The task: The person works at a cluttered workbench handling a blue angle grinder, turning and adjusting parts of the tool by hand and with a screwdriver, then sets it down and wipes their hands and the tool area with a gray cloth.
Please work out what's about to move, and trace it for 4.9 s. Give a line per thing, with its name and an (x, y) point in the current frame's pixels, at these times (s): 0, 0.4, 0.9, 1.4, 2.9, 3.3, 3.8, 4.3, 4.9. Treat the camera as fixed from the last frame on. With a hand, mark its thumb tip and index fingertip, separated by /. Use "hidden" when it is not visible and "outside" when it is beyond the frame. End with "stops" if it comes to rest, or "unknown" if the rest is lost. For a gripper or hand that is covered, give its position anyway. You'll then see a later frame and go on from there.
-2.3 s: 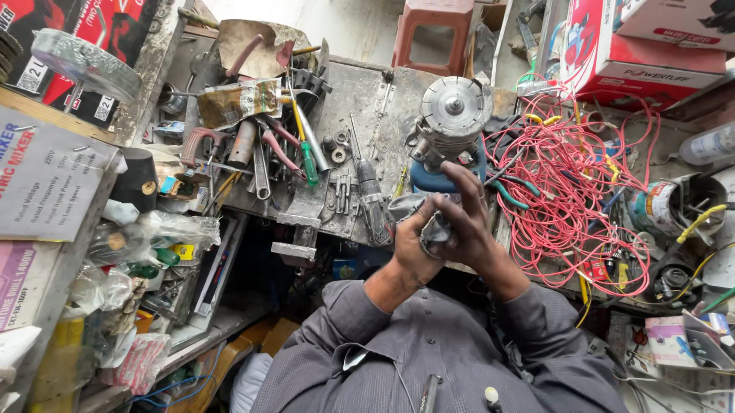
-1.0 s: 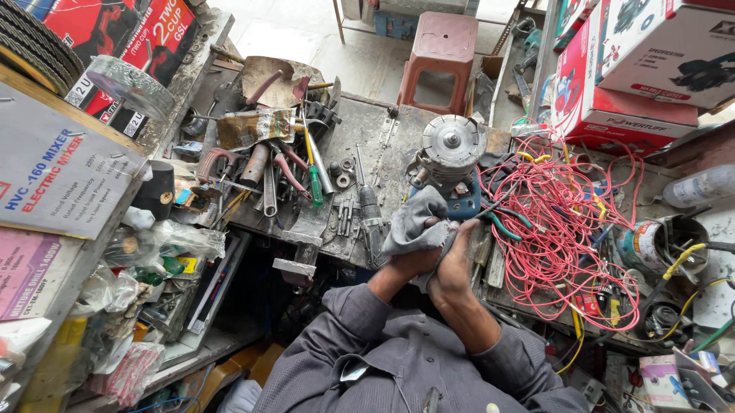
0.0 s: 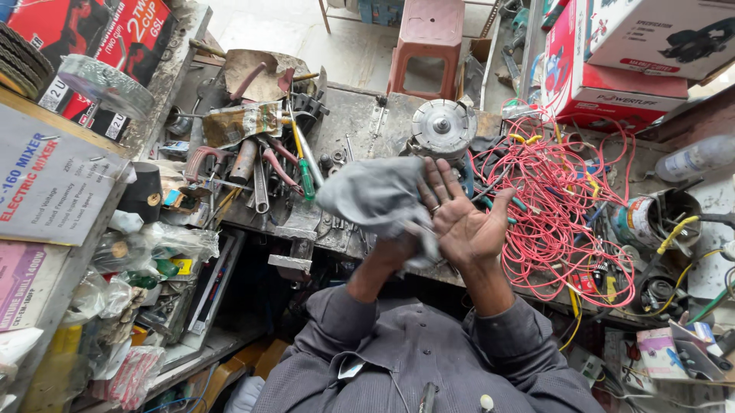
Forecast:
gray cloth: (377, 197) (444, 233) (429, 201) (445, 244) (448, 267) (466, 224) (486, 208) (502, 232) (454, 265)
left hand: (435, 231)/(432, 204) (465, 249)/(462, 212) (472, 246)/(466, 206) (426, 215)/(439, 204) (463, 245)/(488, 210) (439, 223)/(429, 170) (463, 249)/(480, 199) (490, 307)/(491, 222) (446, 298)/(476, 247)
right hand: (506, 200)/(429, 172) (519, 250)/(450, 179) (479, 240)/(456, 184) (443, 223)/(469, 185) (463, 225)/(444, 220) (498, 211)/(464, 206) (491, 201)/(472, 182) (502, 173)/(475, 189) (444, 236)/(424, 231)

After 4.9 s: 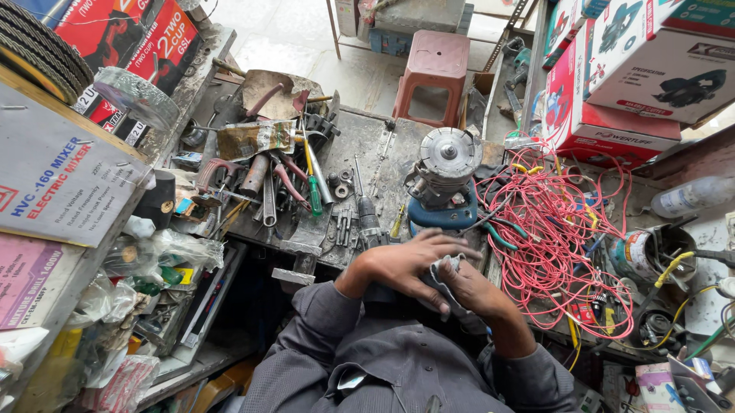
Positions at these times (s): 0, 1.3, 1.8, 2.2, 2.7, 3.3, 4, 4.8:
gray cloth: (454, 289) (455, 230) (435, 247) (428, 262) (422, 256) (396, 251) (421, 238) (393, 232)
left hand: (447, 321)/(478, 271) (460, 244)/(444, 204) (461, 242)/(451, 235) (446, 240)/(434, 236) (418, 210)/(421, 219) (393, 196)/(415, 222) (404, 208)/(431, 230) (364, 191)/(389, 217)
right hand: (446, 258)/(425, 254) (461, 265)/(445, 231) (481, 244)/(435, 225) (452, 231)/(425, 229) (460, 240)/(411, 237) (412, 294)/(407, 249) (408, 283)/(405, 263) (408, 265)/(399, 236)

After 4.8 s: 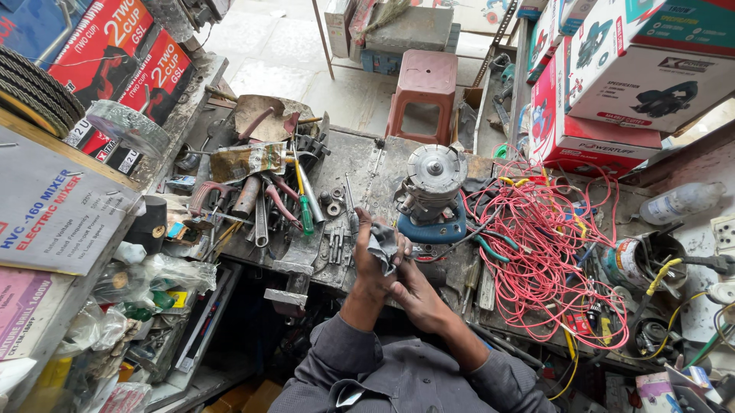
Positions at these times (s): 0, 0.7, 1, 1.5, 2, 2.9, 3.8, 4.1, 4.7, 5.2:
gray cloth: (385, 248) (393, 251) (386, 250) (457, 277) (434, 277) (434, 277) (412, 278) (399, 266) (446, 265) (405, 235)
left hand: (355, 209)/(380, 233) (376, 212)/(394, 235) (364, 209)/(383, 233) (454, 282)/(453, 241) (402, 242)/(432, 239) (419, 239)/(444, 225) (426, 250)/(415, 247) (400, 236)/(395, 238) (457, 274)/(456, 248) (403, 220)/(424, 227)
right hand: (401, 281)/(392, 252) (400, 275)/(398, 268) (398, 275)/(399, 266) (435, 274)/(423, 235) (405, 261)/(417, 230) (432, 290)/(418, 236) (452, 248)/(411, 257) (459, 238)/(407, 239) (489, 240)/(426, 215) (463, 289)/(429, 227)

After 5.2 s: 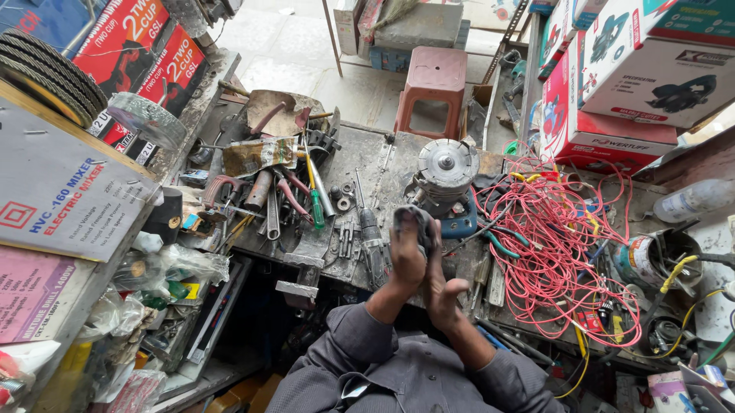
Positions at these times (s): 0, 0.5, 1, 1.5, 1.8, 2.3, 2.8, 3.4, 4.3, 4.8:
gray cloth: (415, 229) (414, 217) (427, 227) (410, 240) (402, 230) (421, 243) (403, 237) (411, 234) (399, 249) (405, 249)
left hand: (413, 215)/(434, 222) (411, 210)/(421, 211) (419, 219)/(431, 205) (394, 201)/(409, 226) (387, 212)/(421, 214) (403, 210)/(430, 235) (356, 220)/(389, 207) (415, 228)/(421, 221) (397, 220)/(419, 233) (390, 218)/(405, 235)
right hand: (473, 284)/(438, 222) (455, 302)/(441, 231) (418, 268)/(432, 231) (411, 281)/(415, 248) (451, 254)/(429, 230) (424, 266)/(435, 226) (516, 228)/(456, 206) (488, 258)/(440, 219) (407, 274)/(422, 232) (399, 273)/(417, 229)

